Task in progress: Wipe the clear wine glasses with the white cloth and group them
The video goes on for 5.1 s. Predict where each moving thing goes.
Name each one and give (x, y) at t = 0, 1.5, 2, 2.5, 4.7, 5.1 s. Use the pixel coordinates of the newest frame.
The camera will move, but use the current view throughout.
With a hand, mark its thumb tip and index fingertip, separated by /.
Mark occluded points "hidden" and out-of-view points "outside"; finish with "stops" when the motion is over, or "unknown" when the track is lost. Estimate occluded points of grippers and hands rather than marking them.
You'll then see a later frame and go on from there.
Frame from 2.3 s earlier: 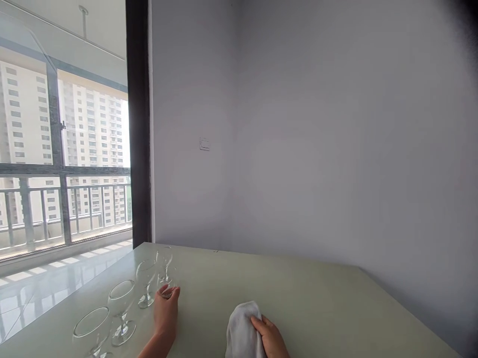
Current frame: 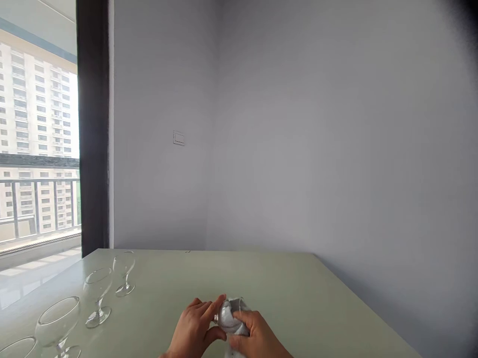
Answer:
white cloth: (232, 322) hidden (239, 343) (242, 349) hidden (224, 344)
clear wine glass: (229, 313) (235, 331) (230, 333) outside (223, 304) (217, 308)
left hand: (226, 334)/(225, 299) (219, 335)/(230, 317) (215, 339)/(221, 335) outside (208, 313)/(226, 327) (210, 311)/(216, 301)

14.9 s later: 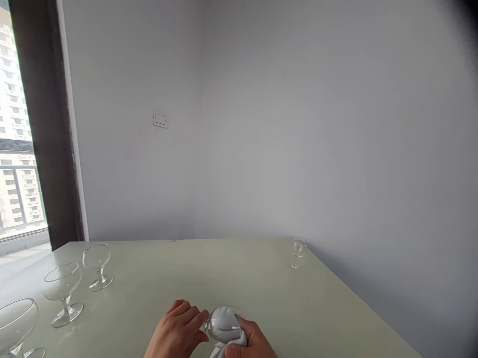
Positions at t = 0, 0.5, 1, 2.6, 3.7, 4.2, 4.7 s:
white cloth: (226, 330) (228, 334) (224, 338) (229, 320) hidden hidden (213, 342)
clear wine glass: (221, 324) (224, 321) (221, 329) hidden (205, 303) (218, 310) (205, 314)
left hand: (205, 326)/(209, 321) (207, 330)/(216, 315) (212, 342)/(213, 337) unknown
right hand: (227, 341)/(219, 331) (233, 331)/(225, 321) (227, 349)/(221, 338) (234, 323)/(241, 349) unknown

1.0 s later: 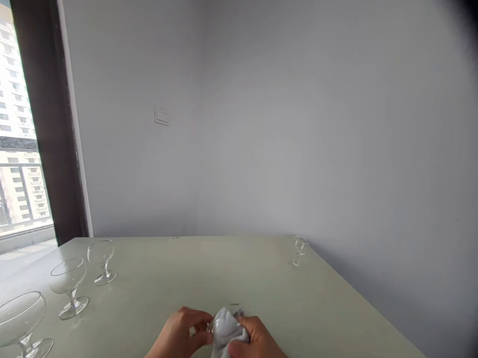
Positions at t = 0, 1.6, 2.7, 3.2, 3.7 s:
white cloth: (226, 332) (231, 315) hidden hidden (215, 336)
clear wine glass: (223, 323) hidden (207, 299) (220, 305) (208, 309)
right hand: (229, 343)/(223, 333) (236, 318)/(242, 344) unknown

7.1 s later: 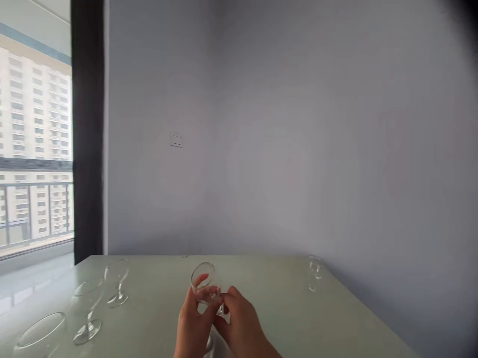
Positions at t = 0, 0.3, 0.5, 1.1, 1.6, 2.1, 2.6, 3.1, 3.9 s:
white cloth: (215, 346) (215, 346) (201, 329) (196, 334) outside outside (199, 351) (230, 336) (208, 329)
clear wine glass: (208, 288) (253, 277) (283, 273) (297, 273) stops
clear wine glass: (42, 339) (42, 339) (42, 339) (42, 339) (42, 339) (42, 339) outside (189, 307) (194, 325)
left hand: (218, 294)/(208, 279) (230, 313)/(221, 293) (227, 327)/(226, 321) (226, 329)/(229, 337) (203, 309)/(208, 306) outside (68, 349)/(59, 353) (183, 319)/(183, 294) (190, 332)/(190, 303)
right hand: (223, 313)/(216, 307) (253, 296)/(250, 298) (281, 285)/(281, 288) (293, 283)/(296, 284) (228, 348)/(215, 338) (207, 349)/(212, 345) (217, 318)/(218, 330) (242, 303)/(249, 309) outside/(203, 319)

